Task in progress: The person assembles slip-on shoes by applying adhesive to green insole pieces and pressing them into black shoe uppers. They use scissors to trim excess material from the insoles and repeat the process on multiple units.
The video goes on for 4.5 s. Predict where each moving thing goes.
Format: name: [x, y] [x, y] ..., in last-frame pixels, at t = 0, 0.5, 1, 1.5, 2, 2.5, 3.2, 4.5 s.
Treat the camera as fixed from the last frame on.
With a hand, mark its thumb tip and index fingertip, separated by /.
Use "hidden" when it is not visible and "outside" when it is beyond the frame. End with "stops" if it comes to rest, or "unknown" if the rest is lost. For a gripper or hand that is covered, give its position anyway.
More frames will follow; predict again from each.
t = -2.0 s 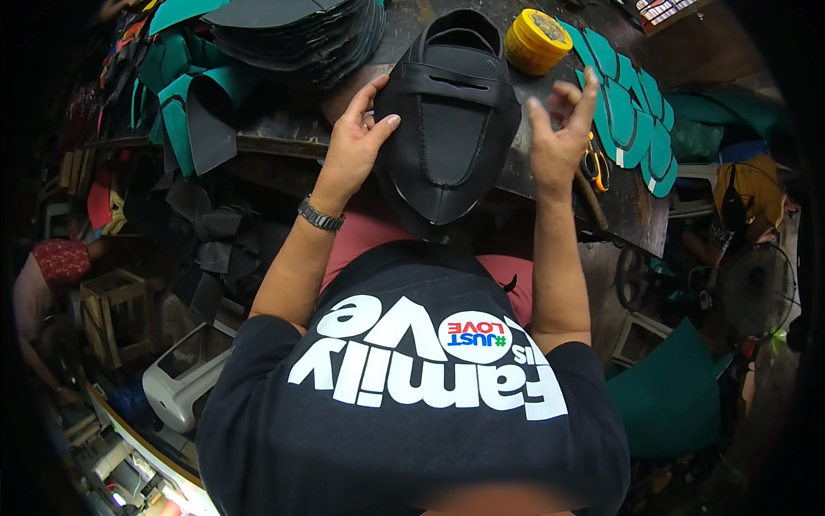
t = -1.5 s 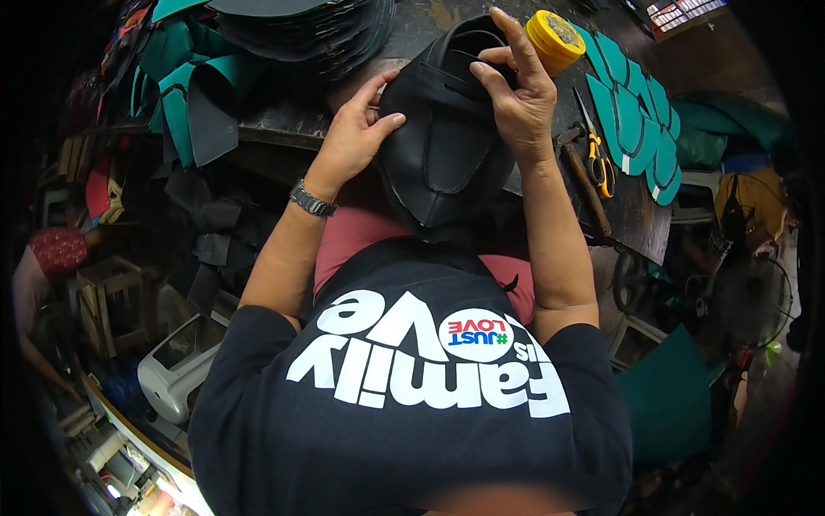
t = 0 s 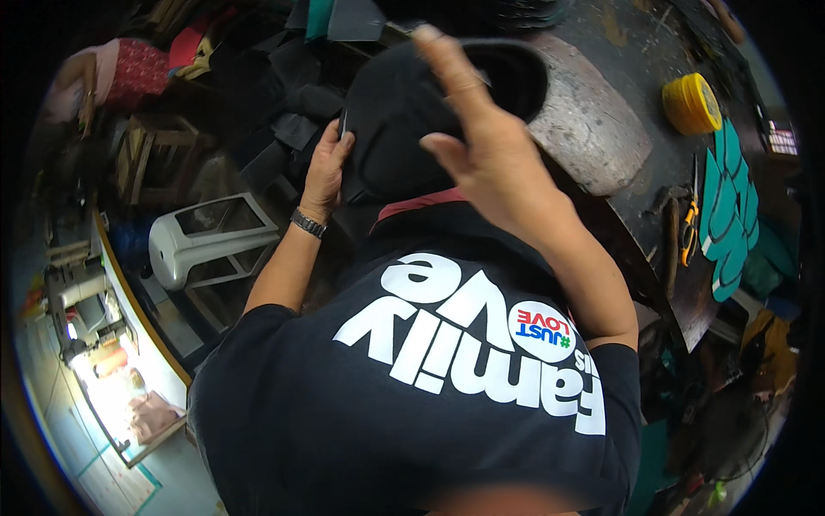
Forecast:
black slip-on shoe upper: [419, 116] [365, 157] [305, 126] [271, 75] [293, 105] [241, 65] [525, 47] outside
left hand: [350, 135]/[359, 119] [330, 175]/[334, 167] [232, 151]/[236, 133] [247, 87]/[258, 87] [284, 133]/[286, 128] [219, 99]/[229, 90] [421, 81]/[453, 82] [480, 28]/[500, 22]
right hand: [435, 143]/[431, 40] [434, 185]/[406, 116] [420, 158]/[410, 81] [432, 170]/[427, 98] [426, 181]/[422, 109] [433, 165]/[449, 84] [557, 156]/[667, 149] [536, 57]/[591, 46]

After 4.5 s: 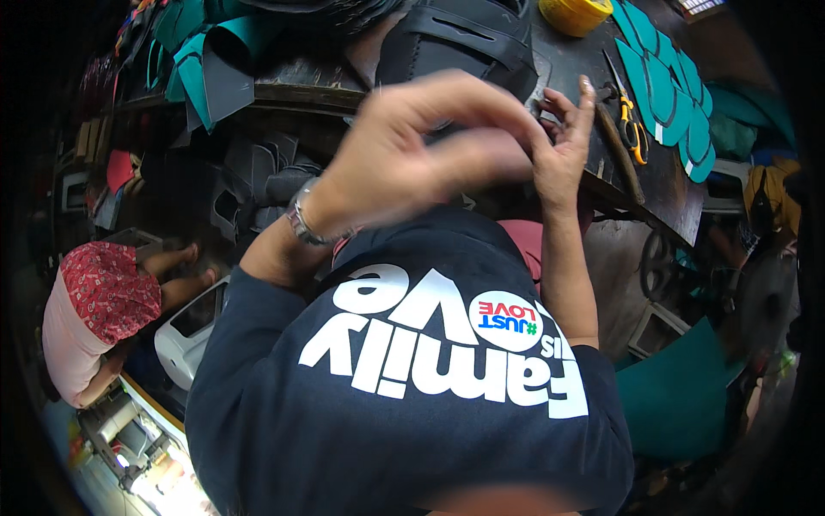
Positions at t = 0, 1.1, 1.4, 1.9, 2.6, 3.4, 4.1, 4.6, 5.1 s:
black slip-on shoe upper: [458, 45] [176, 136] [135, 123] [174, 76] [167, 128] [207, 162] [201, 159] stops
yellow glue jar: [574, 13] [574, 13] [574, 13] [574, 13] [574, 13] [574, 13] [570, 13] [545, 7] outside
yellow jar lid: [733, 141] [733, 141] [733, 141] [733, 141] [733, 141] [733, 141] outside outside [586, 14]
left hand: [477, 176]/[499, 144] [182, 189]/[175, 176] [130, 165]/[132, 156] [172, 96]/[173, 98] [165, 162]/[165, 158] [199, 183]/[185, 192] [547, 46]/outside [555, 38]/outside [545, 20]/outside
right hand: [518, 113]/[580, 74] [412, 96]/[445, 4] [399, 76]/[414, 9] [407, 61]/[424, 1] [403, 64]/[421, 2] [403, 63]/[425, 2] outside outside [602, 50]/[643, 28]

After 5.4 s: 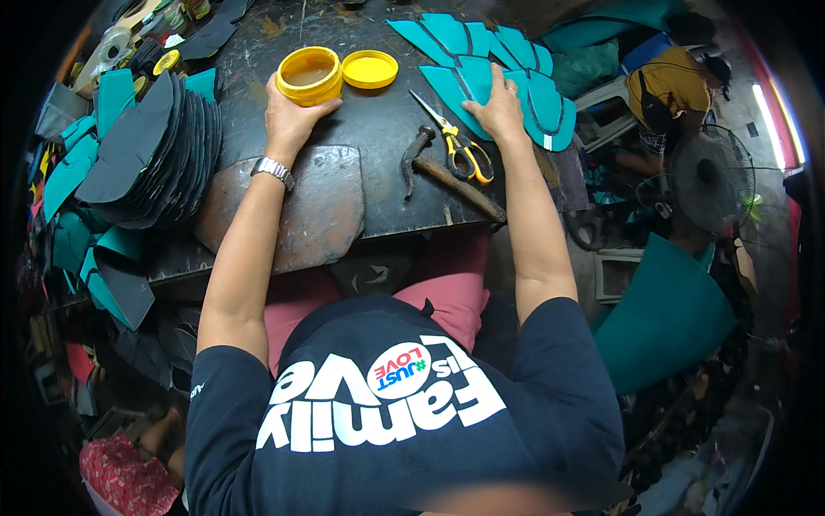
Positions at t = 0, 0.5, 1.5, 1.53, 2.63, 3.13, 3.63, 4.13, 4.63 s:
green and black shoe piece: [129, 139] [129, 139] [129, 139] [129, 139] [102, 195] [296, 211] [300, 216] [302, 220] [306, 223]
left hand: [338, 99]/[282, 68] [337, 99]/[284, 68] [305, 130]/[276, 100] [287, 132]/[274, 108] unknown
right hand: [462, 104]/[494, 63] [492, 82]/[522, 56] [399, 72]/[389, 63] [378, 69]/[371, 60] [317, 82]/[337, 34] [315, 157]/[312, 130] [316, 187]/[325, 150] [310, 216]/[299, 180] [302, 259]/[281, 238]

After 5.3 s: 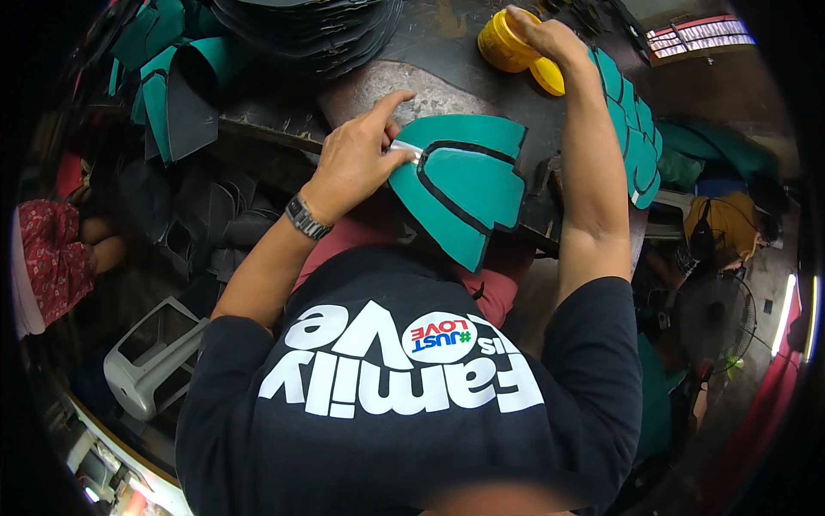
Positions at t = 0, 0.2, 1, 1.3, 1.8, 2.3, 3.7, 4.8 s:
green and black shoe piece: [462, 178] [460, 166] [452, 156] [439, 158] [439, 136] [434, 135] [446, 127] [649, 123]
left hand: [408, 153]/[413, 94] [416, 114]/[429, 66] [411, 205]/[405, 198] [386, 183]/[384, 156] [391, 121]/[393, 103] [388, 120]/[391, 103] [388, 120]/[389, 101] [428, 159]/[430, 125]
right hand: [507, 19]/[533, 24] [532, 14]/[562, 34] [439, 152]/[442, 106] [435, 153]/[423, 114] unknown

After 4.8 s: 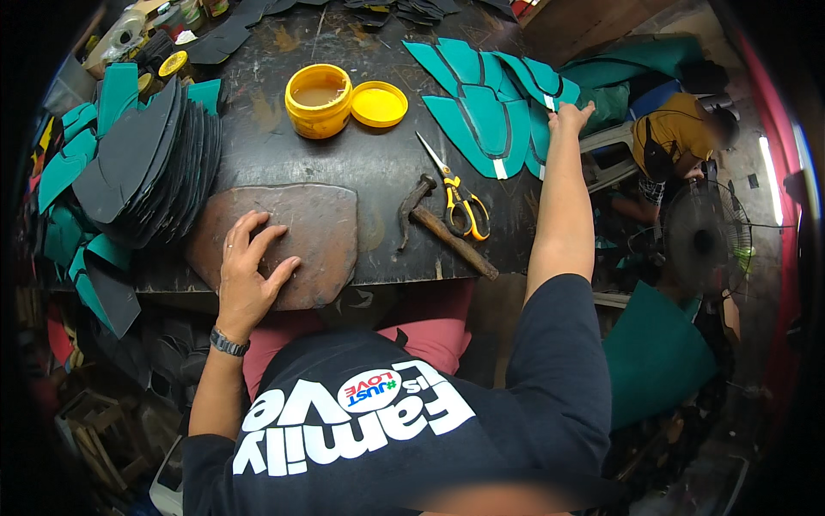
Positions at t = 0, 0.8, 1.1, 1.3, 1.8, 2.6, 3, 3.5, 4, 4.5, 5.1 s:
green and black shoe piece: [126, 152] [126, 152] [123, 152] [129, 144] [100, 178] [289, 236] [285, 243] [284, 243] [296, 254] [288, 260] [274, 290]
left hand: [292, 262]/[279, 231] [146, 165]/[126, 142] [189, 148]/[153, 132] [174, 140]/[151, 136] [64, 123]/[65, 115] [254, 231]/[255, 215] [252, 260]/[246, 231] [250, 258]/[247, 232] [250, 211]/[249, 181] [344, 310]/[355, 319] [247, 324]/[248, 306]
right hand: [561, 107]/[592, 103] [309, 89]/[349, 74] [324, 54]/[349, 45] [338, 113]/[368, 98] [390, 157]/[389, 136] [290, 209]/[301, 168] [297, 223]/[309, 168] [293, 265]/[273, 224] [284, 268]/[263, 225] [284, 267]/[262, 230] [271, 276]/[246, 238]

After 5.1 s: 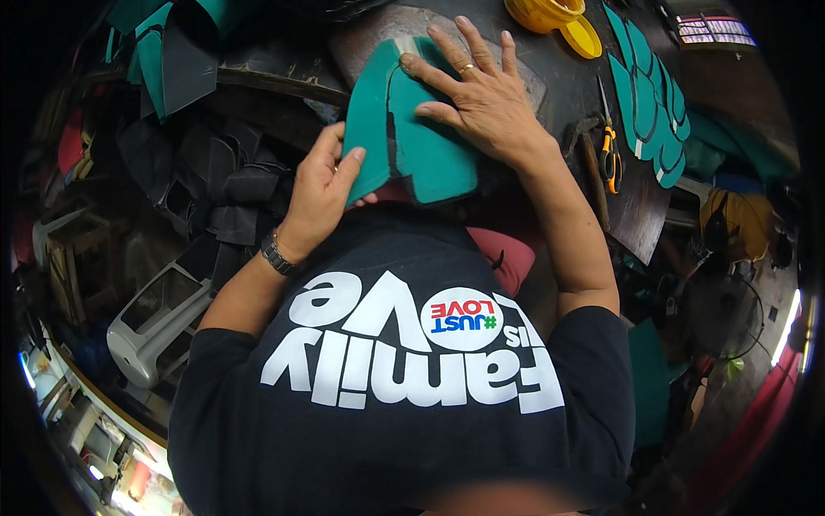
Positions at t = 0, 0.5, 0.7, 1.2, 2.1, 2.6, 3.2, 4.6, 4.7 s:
green and black shoe piece: [423, 126] [431, 100] [430, 97] [440, 85] [537, 141] [661, 66] stops
left hand: [361, 150]/[366, 134] [383, 53]/[381, 33] [391, 51]/[389, 32] [391, 49]/[391, 33] [478, 79]/[525, 64] [448, 145]/[459, 128] outside unknown

